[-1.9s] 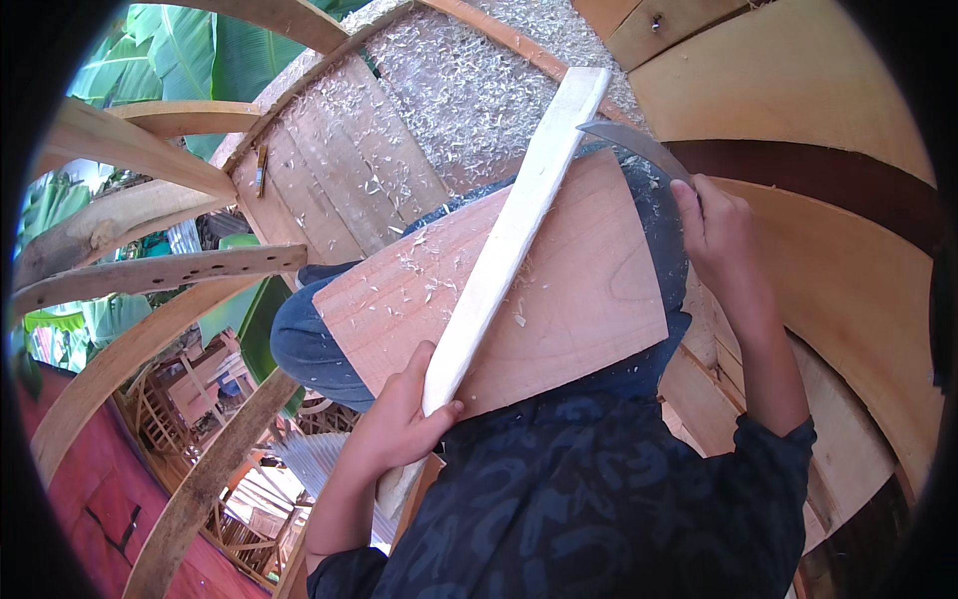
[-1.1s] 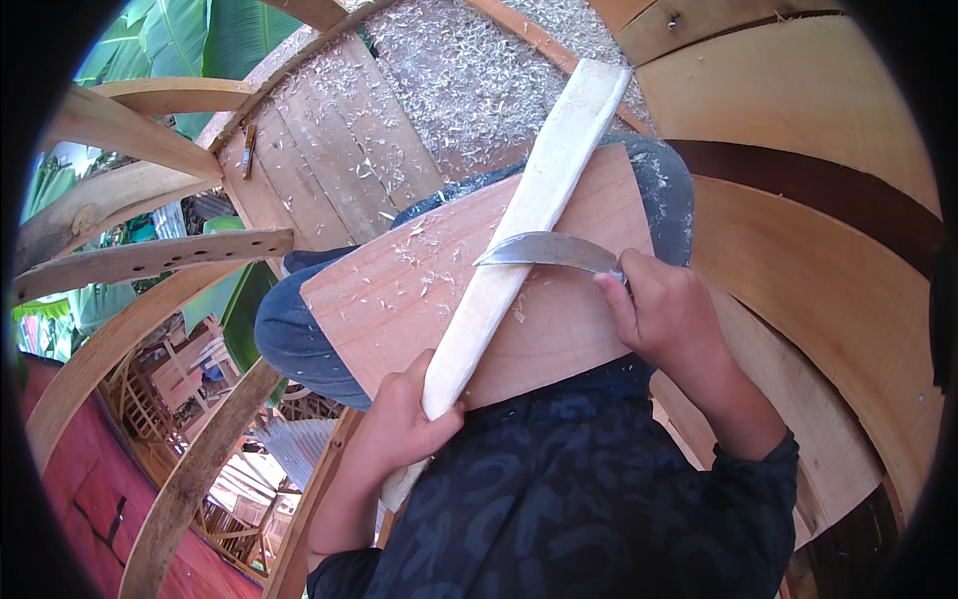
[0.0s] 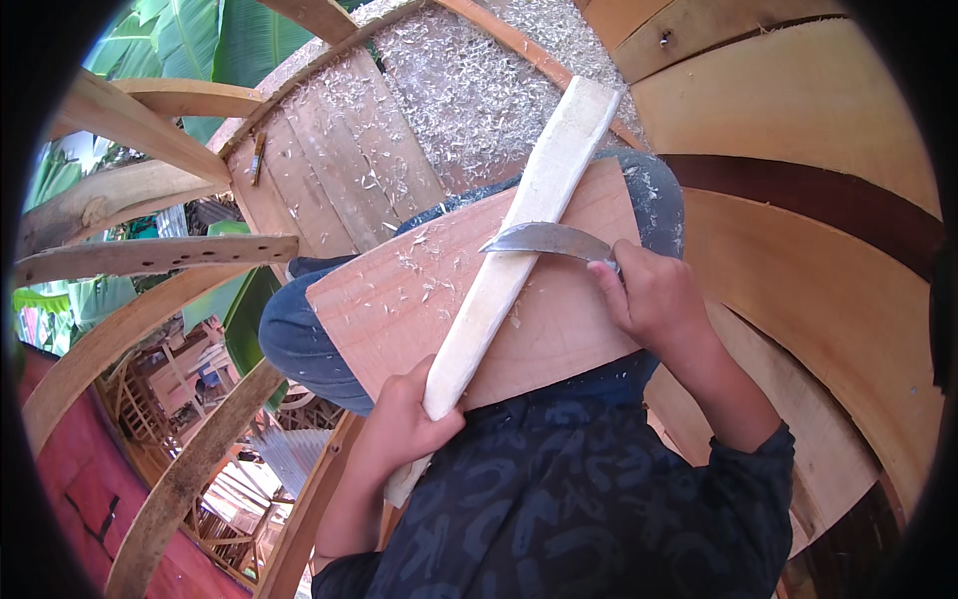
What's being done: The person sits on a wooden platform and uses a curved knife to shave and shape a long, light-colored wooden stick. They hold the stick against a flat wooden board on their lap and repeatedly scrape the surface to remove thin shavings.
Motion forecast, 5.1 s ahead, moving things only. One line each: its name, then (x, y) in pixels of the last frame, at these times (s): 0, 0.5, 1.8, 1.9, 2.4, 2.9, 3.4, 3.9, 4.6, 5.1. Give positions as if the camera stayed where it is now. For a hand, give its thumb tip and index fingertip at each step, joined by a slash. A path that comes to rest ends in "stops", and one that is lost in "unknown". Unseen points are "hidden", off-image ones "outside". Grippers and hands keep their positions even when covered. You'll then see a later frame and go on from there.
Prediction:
curved knife: (581, 244) (591, 220) (614, 186) (581, 227) (562, 232) (614, 143) (591, 177) (643, 184) (602, 226) (563, 241)
right hand: (599, 255)/(629, 263) (608, 232)/(643, 245) (612, 211)/(653, 228) (589, 239)/(634, 249) (572, 237)/(618, 242) (611, 169)/(651, 187) (593, 211)/(624, 219) (662, 227)/(638, 274) (708, 285)/(603, 319) (601, 298)/(583, 330)

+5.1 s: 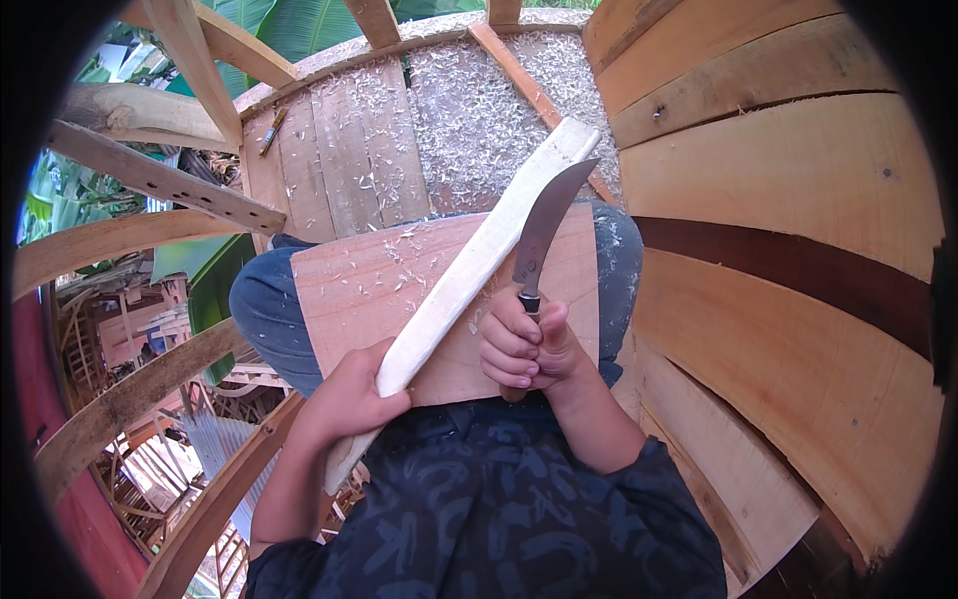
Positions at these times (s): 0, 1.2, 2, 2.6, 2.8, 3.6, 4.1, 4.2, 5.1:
curved knife: (531, 255) (502, 284) (517, 269) (565, 243) (576, 228) (600, 188) (639, 182) (643, 180) (540, 246)
left hand: (404, 394)/(411, 354) (405, 397)/(415, 351) (406, 396)/(414, 355) (403, 396)/(412, 353) (404, 397)/(412, 356) (407, 391)/(413, 351) (415, 379)/(415, 339) (414, 373)/(415, 335) (412, 379)/(405, 339)
right hand: (556, 305)/(534, 339) (588, 331)/(518, 358) (521, 298)/(513, 345) (577, 270)/(592, 279) (593, 252)/(608, 266) (590, 233)/(604, 242) (636, 210)/(646, 222) (627, 216)/(635, 224) (554, 267)/(581, 277)

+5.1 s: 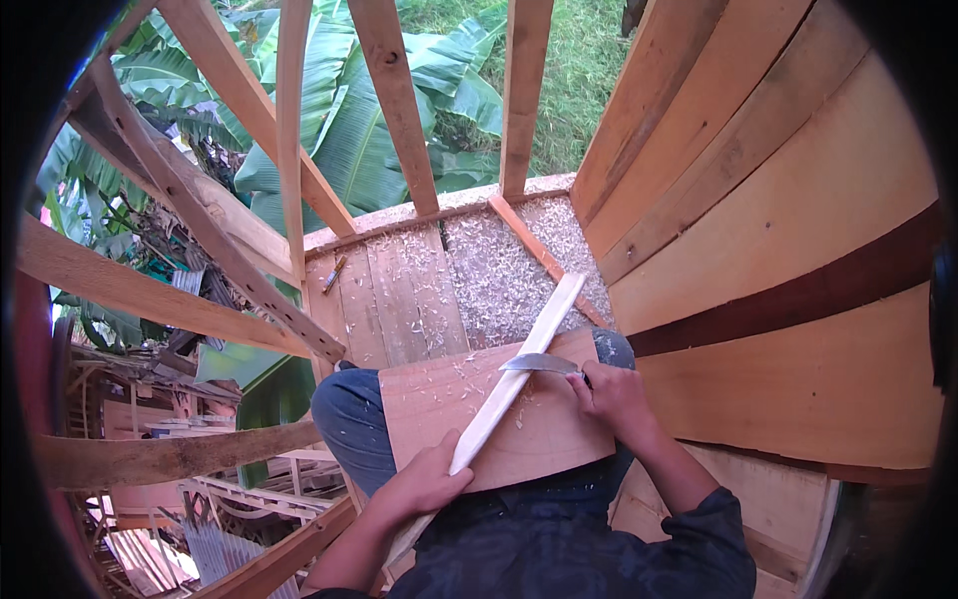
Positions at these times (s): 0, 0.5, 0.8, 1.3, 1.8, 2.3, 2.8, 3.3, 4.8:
curved knife: (557, 365) (554, 379) (554, 367) (528, 401) (599, 315) (602, 337) (608, 322) (558, 395) (543, 404)
left hand: (467, 472)/(457, 445) (454, 480)/(456, 454) (452, 478)/(456, 453) (460, 477)/(457, 453) (464, 480)/(456, 457) (467, 485)/(457, 459) (468, 487)/(459, 463) (473, 490)/(458, 465) (480, 490)/(472, 469)
right hand: (569, 378)/(590, 384) (574, 382)/(592, 388) (565, 378)/(588, 382) (551, 399)/(571, 400) (596, 348)/(612, 361) (605, 358)/(622, 369) (611, 350)/(628, 360) (574, 397)/(594, 401) (548, 415)/(578, 419)

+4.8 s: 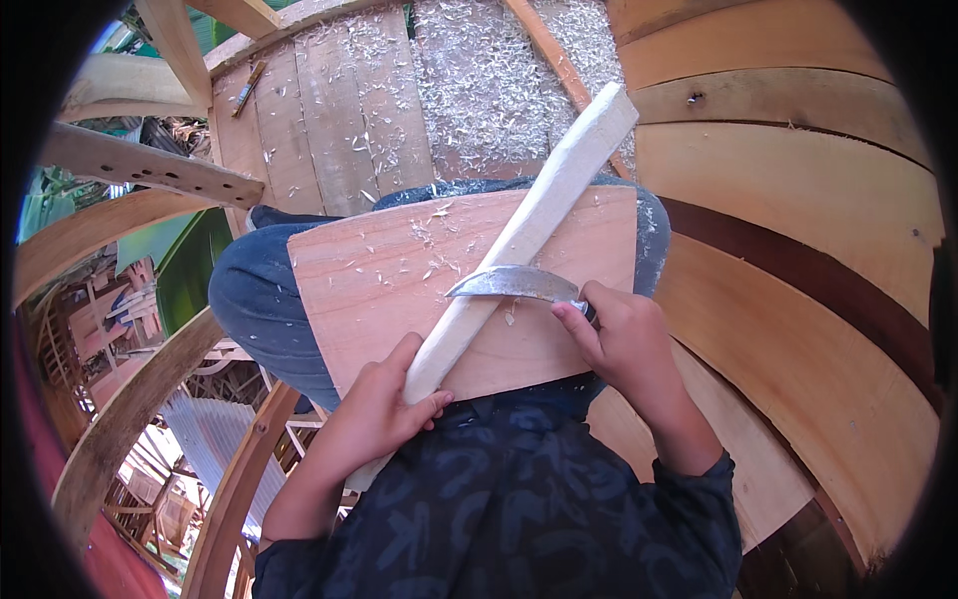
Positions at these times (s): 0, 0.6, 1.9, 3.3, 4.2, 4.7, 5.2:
curved knife: (548, 285) (635, 194) (587, 193) (563, 222) (644, 140) (556, 244) (560, 226)
right hand: (554, 308)/(591, 315) (628, 219)/(650, 251) (595, 201)/(635, 228) (557, 245)/(604, 262) (628, 173)/(652, 218) (581, 232)/(625, 254) (564, 240)/(608, 256)

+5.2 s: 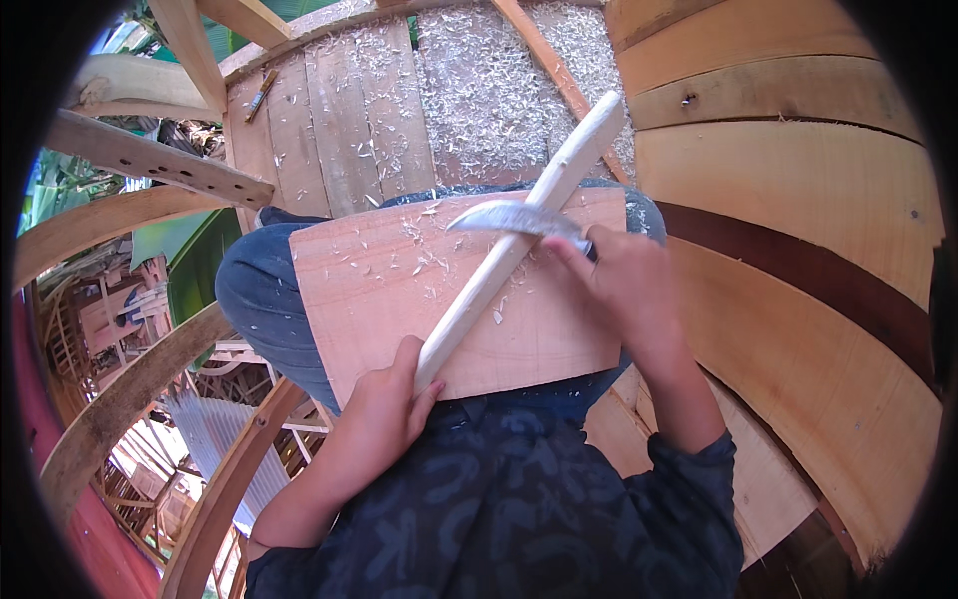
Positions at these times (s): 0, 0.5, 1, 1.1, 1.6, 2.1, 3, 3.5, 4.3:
curved knife: (549, 225) (580, 186) (598, 174) (539, 241) (648, 149) (515, 307) (594, 215) (635, 190) (591, 235)
left hand: (440, 387)/(418, 355) (443, 383)/(419, 355) (445, 385)/(422, 354) (447, 385)/(424, 353) (429, 389)/(415, 357) (427, 392)/(416, 384) (427, 391)/(423, 386) (427, 399)/(422, 390) (423, 402)/(416, 389)
right hand: (551, 237)/(599, 254) (568, 216)/(611, 241) (583, 205)/(628, 228) (557, 229)/(605, 243) (636, 180)/(654, 225) (510, 327)/(557, 332) (581, 243)/(617, 267) (633, 219)/(653, 254) (598, 244)/(637, 273)

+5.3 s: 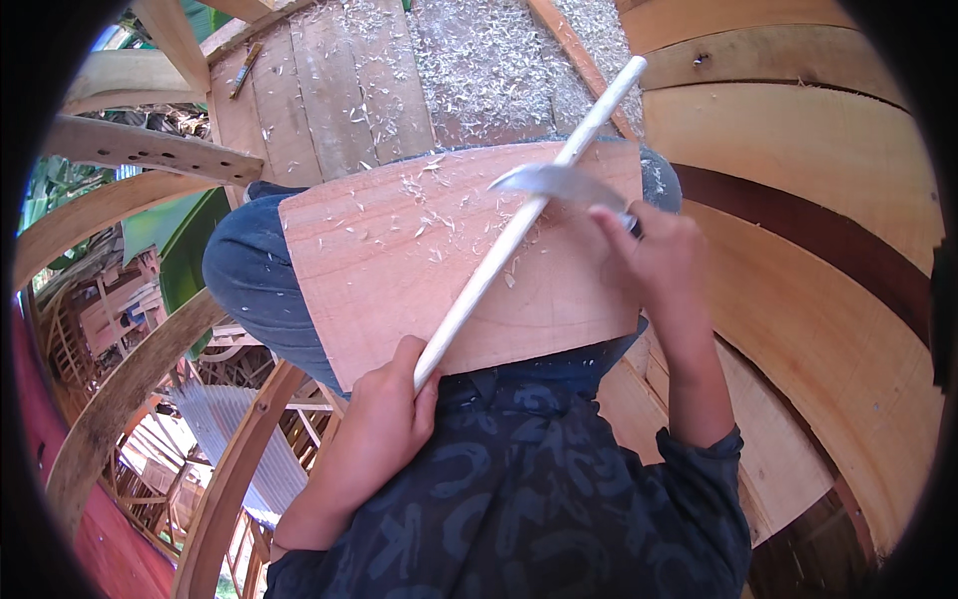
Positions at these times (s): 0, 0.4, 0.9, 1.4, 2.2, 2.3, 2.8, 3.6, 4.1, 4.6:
long pale wooden stick: (510, 238) (507, 232) (507, 227) (500, 226) (498, 231) (495, 228) (492, 238) stops
curved knife: (593, 193) (597, 164) (609, 154) (580, 172) (580, 214) (571, 211) (625, 161) (592, 158) (584, 158) (567, 188)
left hand: (434, 372)/(426, 362) (436, 373)/(427, 358) (434, 371)/(426, 359) (435, 367)/(424, 355) (428, 369)/(405, 359) (429, 367)/(404, 359) (426, 377)/(408, 366) (417, 374)/(404, 383) (412, 373)/(409, 390) (413, 375)/(409, 390)
right hand: (583, 219)/(634, 241) (586, 202)/(634, 223) (585, 185)/(625, 212) (570, 210)/(615, 221) (586, 240)/(604, 249) (581, 234)/(609, 247) (637, 182)/(657, 217) (606, 165)/(638, 188) (579, 186)/(619, 200) (583, 198)/(626, 216)

